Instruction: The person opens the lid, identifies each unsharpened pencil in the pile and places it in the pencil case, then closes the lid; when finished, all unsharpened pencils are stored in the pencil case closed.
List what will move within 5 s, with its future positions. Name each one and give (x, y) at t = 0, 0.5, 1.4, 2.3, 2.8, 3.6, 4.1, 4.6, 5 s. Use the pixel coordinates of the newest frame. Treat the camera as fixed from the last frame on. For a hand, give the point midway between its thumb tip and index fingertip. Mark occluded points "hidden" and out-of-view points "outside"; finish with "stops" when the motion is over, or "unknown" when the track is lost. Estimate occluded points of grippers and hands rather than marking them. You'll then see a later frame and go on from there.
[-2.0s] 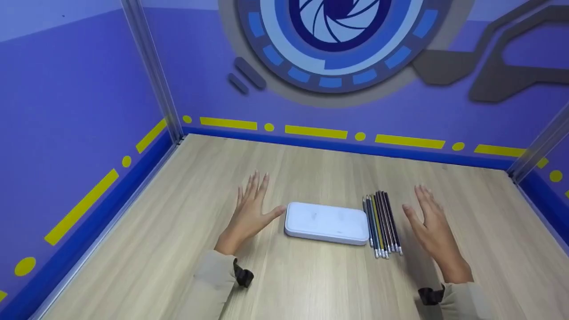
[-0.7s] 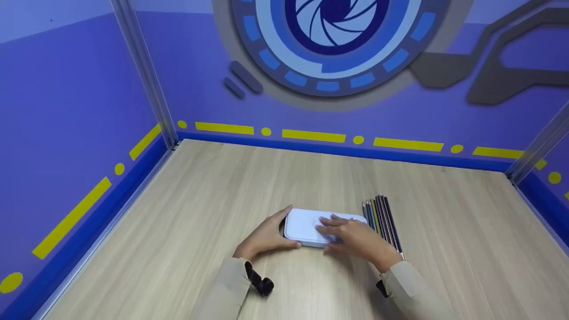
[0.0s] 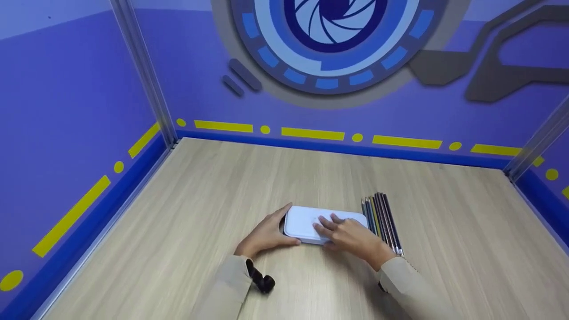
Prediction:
white pencil case: (325, 226) (325, 227) (325, 226) (327, 226) (327, 223) (327, 220) (329, 217) (329, 212) (328, 211)
right hand: (322, 237) (323, 238) (324, 238) (344, 220) (354, 208) (361, 199) (371, 189) (372, 182) (368, 181)

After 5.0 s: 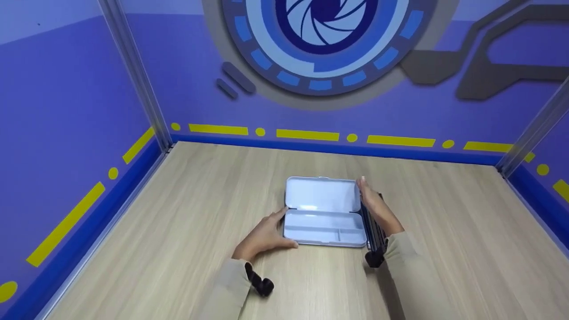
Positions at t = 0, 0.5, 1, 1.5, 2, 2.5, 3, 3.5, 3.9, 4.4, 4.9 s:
right hand: (363, 180) (361, 184) (363, 184) (364, 187) (371, 194) (385, 208) (392, 222) (392, 227) (393, 226) stops

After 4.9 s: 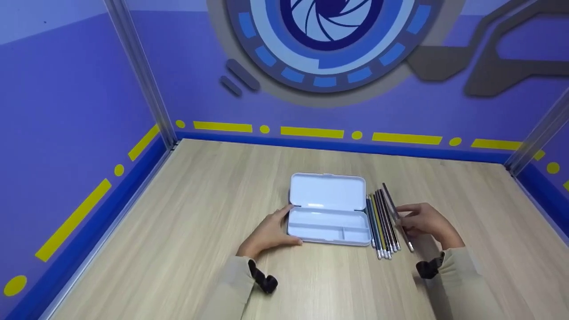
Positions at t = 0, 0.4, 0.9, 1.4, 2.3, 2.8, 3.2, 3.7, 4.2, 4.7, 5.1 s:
dark maroon pencil: (398, 217) (392, 208) (375, 198) (355, 201) (332, 207) (329, 211) (329, 212) (326, 217) stops
right hand: (398, 220) (393, 213) (381, 206) (362, 207) (340, 213) (337, 216) (337, 217) (337, 217) (347, 212) (374, 208) (390, 214)

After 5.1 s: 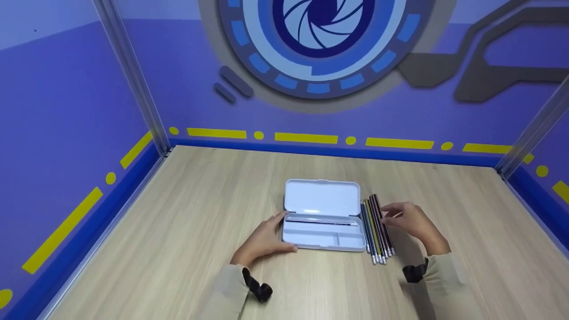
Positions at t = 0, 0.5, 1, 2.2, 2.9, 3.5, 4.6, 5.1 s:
black striped pencil: (385, 225) (385, 224) (385, 224) (391, 223) (372, 199) (346, 203) (322, 221) (322, 222)
right hand: (385, 219) (390, 226) (388, 228) (392, 228) (377, 206) (351, 210) (332, 226) (330, 226)

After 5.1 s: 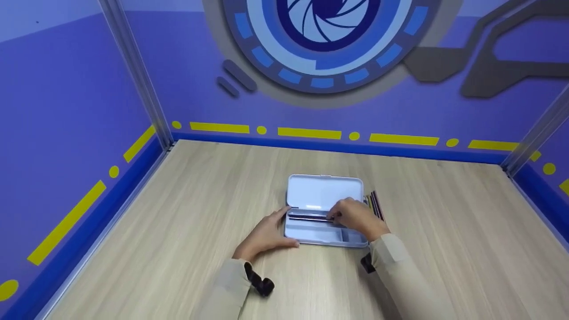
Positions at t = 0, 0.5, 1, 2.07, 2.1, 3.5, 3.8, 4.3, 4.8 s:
right hand: (333, 222) (335, 222) (346, 216) (383, 215) (384, 216) (388, 224) (389, 226) (390, 225) (388, 222)

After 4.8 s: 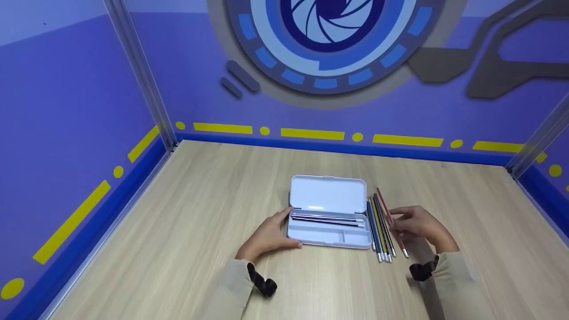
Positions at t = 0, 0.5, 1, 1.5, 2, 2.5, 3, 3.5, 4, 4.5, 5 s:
red pencil: (392, 222) (385, 209) (366, 200) (346, 203) (334, 212) (329, 216) stops
right hand: (391, 223) (386, 211) (371, 207) (349, 208) (338, 216) (334, 221) (333, 223) (333, 224) (338, 222) (354, 216) (373, 214)

